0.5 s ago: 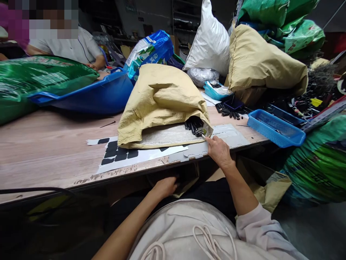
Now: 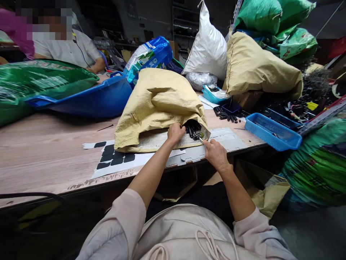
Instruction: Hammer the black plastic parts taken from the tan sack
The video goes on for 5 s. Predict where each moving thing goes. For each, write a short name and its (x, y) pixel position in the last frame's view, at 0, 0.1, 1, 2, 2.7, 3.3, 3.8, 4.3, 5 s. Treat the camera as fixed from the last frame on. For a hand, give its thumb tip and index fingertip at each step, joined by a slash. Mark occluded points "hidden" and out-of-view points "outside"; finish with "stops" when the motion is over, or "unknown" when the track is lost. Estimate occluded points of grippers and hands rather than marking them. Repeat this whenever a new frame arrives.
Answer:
small hammer: (203, 142) (203, 142) (203, 142) (182, 156) (197, 144) (204, 141) stops
left hand: (183, 128)/(183, 130) (185, 129)/(182, 129) (177, 154)/(175, 151) (176, 154)/(176, 154) (176, 154)/(176, 152) (176, 154)/(175, 152) (179, 158)/(178, 156) unknown
right hand: (207, 146)/(202, 141) (207, 147)/(202, 141) (206, 147)/(203, 141) (187, 163)/(179, 152) (202, 152)/(196, 143) (206, 149)/(203, 141) stops

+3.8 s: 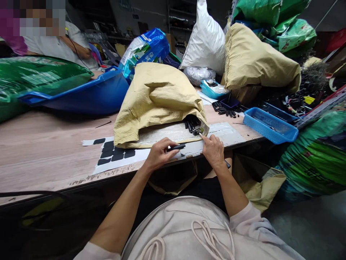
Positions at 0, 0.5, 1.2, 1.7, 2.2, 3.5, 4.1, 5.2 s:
small hammer: (203, 136) (202, 136) (202, 137) (201, 137) (202, 136) (184, 148) (201, 136) (201, 137)
black plastic part: hidden hidden hidden (187, 128) (176, 147) (174, 147) (176, 146) hidden
right hand: (206, 142)/(202, 136) (205, 142)/(202, 136) (205, 143)/(201, 136) (204, 143)/(200, 136) (206, 141)/(203, 135) (192, 153)/(184, 145) (206, 139)/(201, 135) (203, 138)/(202, 137)

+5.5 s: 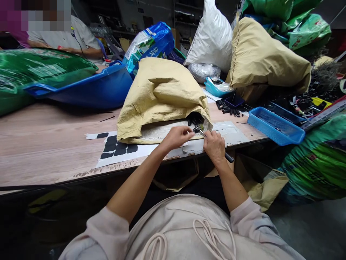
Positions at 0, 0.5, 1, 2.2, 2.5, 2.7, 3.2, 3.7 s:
small hammer: (204, 135) (205, 135) (205, 135) (187, 147) (187, 147) (187, 148) (193, 143) (204, 136)
left hand: (194, 136)/(193, 139) (188, 125)/(186, 123) (173, 148)/(177, 145) (177, 147)/(177, 145) stops
right hand: (206, 137)/(205, 136) (206, 137)/(206, 135) (207, 137)/(206, 135) (192, 150)/(184, 143) (191, 152)/(183, 144) (192, 151)/(185, 144) (198, 148)/(191, 140) (208, 139)/(204, 136)

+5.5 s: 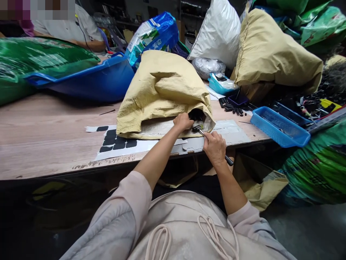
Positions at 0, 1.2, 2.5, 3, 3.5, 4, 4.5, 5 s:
small hammer: (204, 134) (192, 142) (206, 132) stops
black plastic part: hidden (178, 140) (177, 142) (178, 170) hidden hidden hidden hidden
black plastic part: hidden hidden hidden hidden hidden hidden (186, 119) (177, 141)
right hand: (206, 138)/(204, 134) (196, 144)/(190, 138) (209, 135)/(204, 132) (207, 135)/(203, 131) stops

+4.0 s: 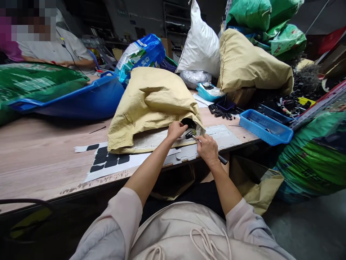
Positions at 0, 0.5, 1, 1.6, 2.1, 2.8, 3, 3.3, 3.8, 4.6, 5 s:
small hammer: (197, 139) (196, 139) (197, 139) (182, 150) (183, 150) (197, 139) stops
black plastic part: hidden (178, 127) (171, 150) (171, 149) (171, 149) (170, 149) (174, 153) hidden hidden hidden hidden
left hand: (187, 125)/(185, 129) (180, 131)/(178, 130) (171, 154)/(171, 149) (173, 152)/(172, 149) (173, 152)/(172, 149) (172, 152)/(171, 150) (175, 159)/(175, 156) (175, 182)/(177, 181) unknown
right hand: (199, 141)/(196, 138) (198, 141)/(195, 138) (199, 140)/(197, 137) (186, 153)/(179, 146) (188, 154)/(181, 147) (200, 142)/(197, 139) stops

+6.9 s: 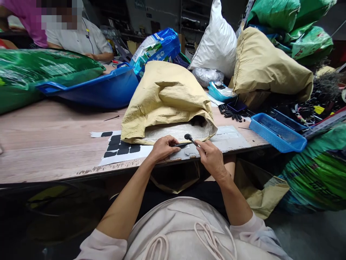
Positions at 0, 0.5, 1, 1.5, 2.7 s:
small hammer: (196, 144) (205, 135) stops
black plastic part: (179, 145) (177, 145) (185, 173) hidden hidden
left hand: (178, 148)/(177, 145) (181, 148)/(177, 145) (188, 178)/(188, 176) (185, 186)/(183, 183) (177, 147)/(175, 145)
right hand: (198, 147)/(193, 140) (207, 139)/(203, 135) stops

